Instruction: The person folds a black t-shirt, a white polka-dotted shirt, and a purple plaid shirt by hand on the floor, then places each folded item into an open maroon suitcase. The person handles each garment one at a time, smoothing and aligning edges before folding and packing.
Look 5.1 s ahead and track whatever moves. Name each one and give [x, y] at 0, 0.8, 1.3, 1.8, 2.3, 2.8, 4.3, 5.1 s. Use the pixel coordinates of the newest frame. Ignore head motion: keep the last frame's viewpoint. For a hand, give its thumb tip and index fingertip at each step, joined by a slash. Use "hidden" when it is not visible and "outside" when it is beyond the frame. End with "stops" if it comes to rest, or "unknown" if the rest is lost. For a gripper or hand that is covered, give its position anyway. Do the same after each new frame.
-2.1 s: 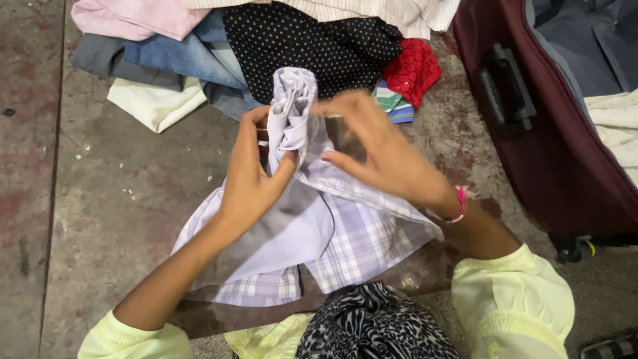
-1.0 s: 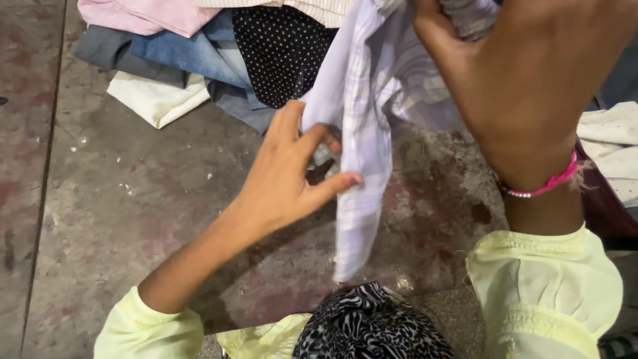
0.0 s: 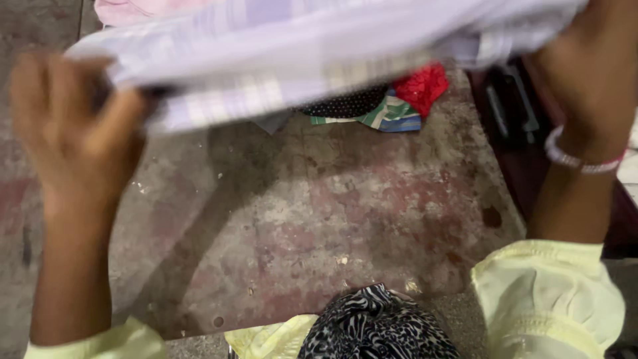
purple plaid shorts: [319, 52] [306, 162] [308, 170] [307, 171] [306, 170] [308, 168] [313, 189] [312, 193]
left hand: [161, 112]/[139, 114] [223, 248]/[237, 226] [225, 214]/[206, 187] [224, 205]/[203, 198] [206, 237]/[198, 235] [230, 243]/[211, 221] [248, 182]/[259, 168] [261, 193]/[270, 161]

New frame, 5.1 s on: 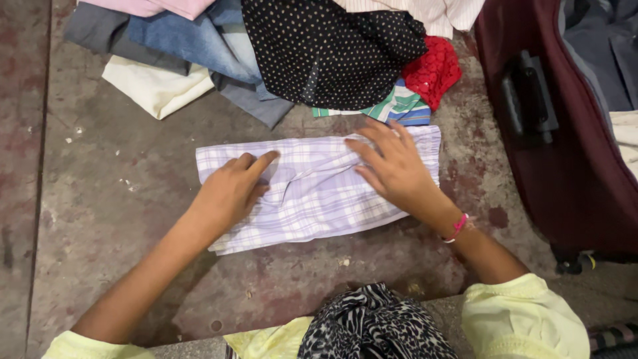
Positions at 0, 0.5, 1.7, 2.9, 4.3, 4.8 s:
purple plaid shorts: [319, 189] [319, 189] [320, 188] [344, 179] [334, 182] [332, 178]
left hand: [264, 190]/[273, 156] [276, 194]/[276, 155] [231, 185]/[187, 140] [398, 161]/[416, 123] [293, 231]/[291, 226] [279, 220]/[270, 217]
right hand: [354, 170]/[348, 141] [308, 190]/[299, 148] [326, 183]/[326, 145] [330, 248]/[321, 226] [353, 178]/[350, 138] [353, 179]/[354, 139]

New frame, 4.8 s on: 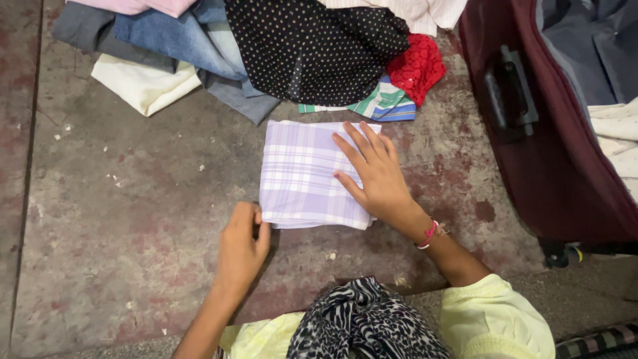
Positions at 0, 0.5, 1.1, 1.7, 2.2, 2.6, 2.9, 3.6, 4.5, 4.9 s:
purple plaid shorts: [317, 176] [316, 176] [319, 178] [319, 178] [320, 180] [321, 180] [323, 183] [326, 182] [338, 186] [338, 196]
left hand: [266, 218]/[257, 215] [266, 221]/[263, 208] [274, 224]/[273, 198] [336, 202]/[324, 149] [342, 206]/[335, 157] [341, 209]/[338, 159] [342, 211]/[345, 163] [332, 235]/[344, 195] [310, 251]/[308, 224] [313, 235]/[321, 238]
right hand: [337, 175]/[337, 137] [331, 182]/[334, 136] [324, 188]/[327, 141] [328, 187]/[343, 132] [328, 145]/[329, 119] [336, 140]/[347, 136] [343, 145]/[356, 140] [348, 144]/[363, 141] [381, 185]/[391, 181] [385, 197]/[382, 189]

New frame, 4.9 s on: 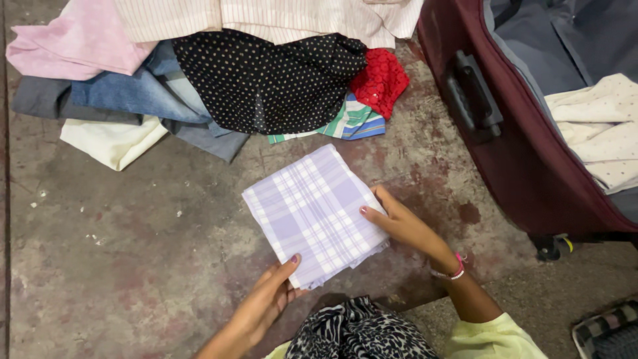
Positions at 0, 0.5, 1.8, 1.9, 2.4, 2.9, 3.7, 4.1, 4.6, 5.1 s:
purple plaid shorts: [317, 215] [330, 205] outside outside outside outside outside stops
left hand: [295, 259]/[307, 259] [311, 260]/[317, 250] [630, 108]/[613, 114] [627, 126]/[610, 131] [572, 150]/[557, 149] [574, 155]/[614, 118] [591, 153]/[618, 124] [465, 70]/[498, 24] outside outside
right hand: [363, 211]/[360, 202] [385, 213]/[381, 200] outside outside [632, 185]/outside [591, 194]/[611, 134] [612, 155]/[629, 93] [490, 79]/[499, 2] outside outside

